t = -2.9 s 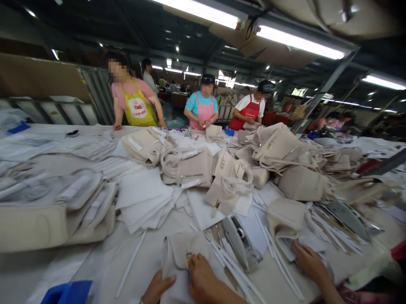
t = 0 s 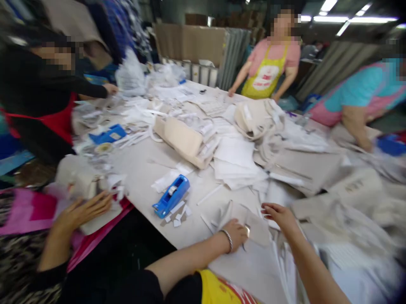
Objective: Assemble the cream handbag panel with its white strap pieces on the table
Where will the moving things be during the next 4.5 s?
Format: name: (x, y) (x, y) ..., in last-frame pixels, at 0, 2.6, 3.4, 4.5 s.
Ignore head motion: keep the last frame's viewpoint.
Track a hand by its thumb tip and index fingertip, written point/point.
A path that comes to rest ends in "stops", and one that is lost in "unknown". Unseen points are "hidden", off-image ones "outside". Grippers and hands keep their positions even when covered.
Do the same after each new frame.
right hand: (263, 207)/(261, 206) (221, 193)/(218, 191) (285, 280)/(280, 261) (257, 236)/(249, 232)

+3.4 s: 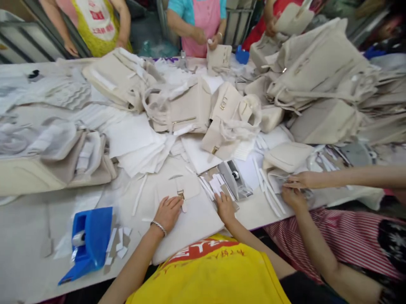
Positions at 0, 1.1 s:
right hand: (222, 204)/(216, 194) (185, 201)/(180, 203)

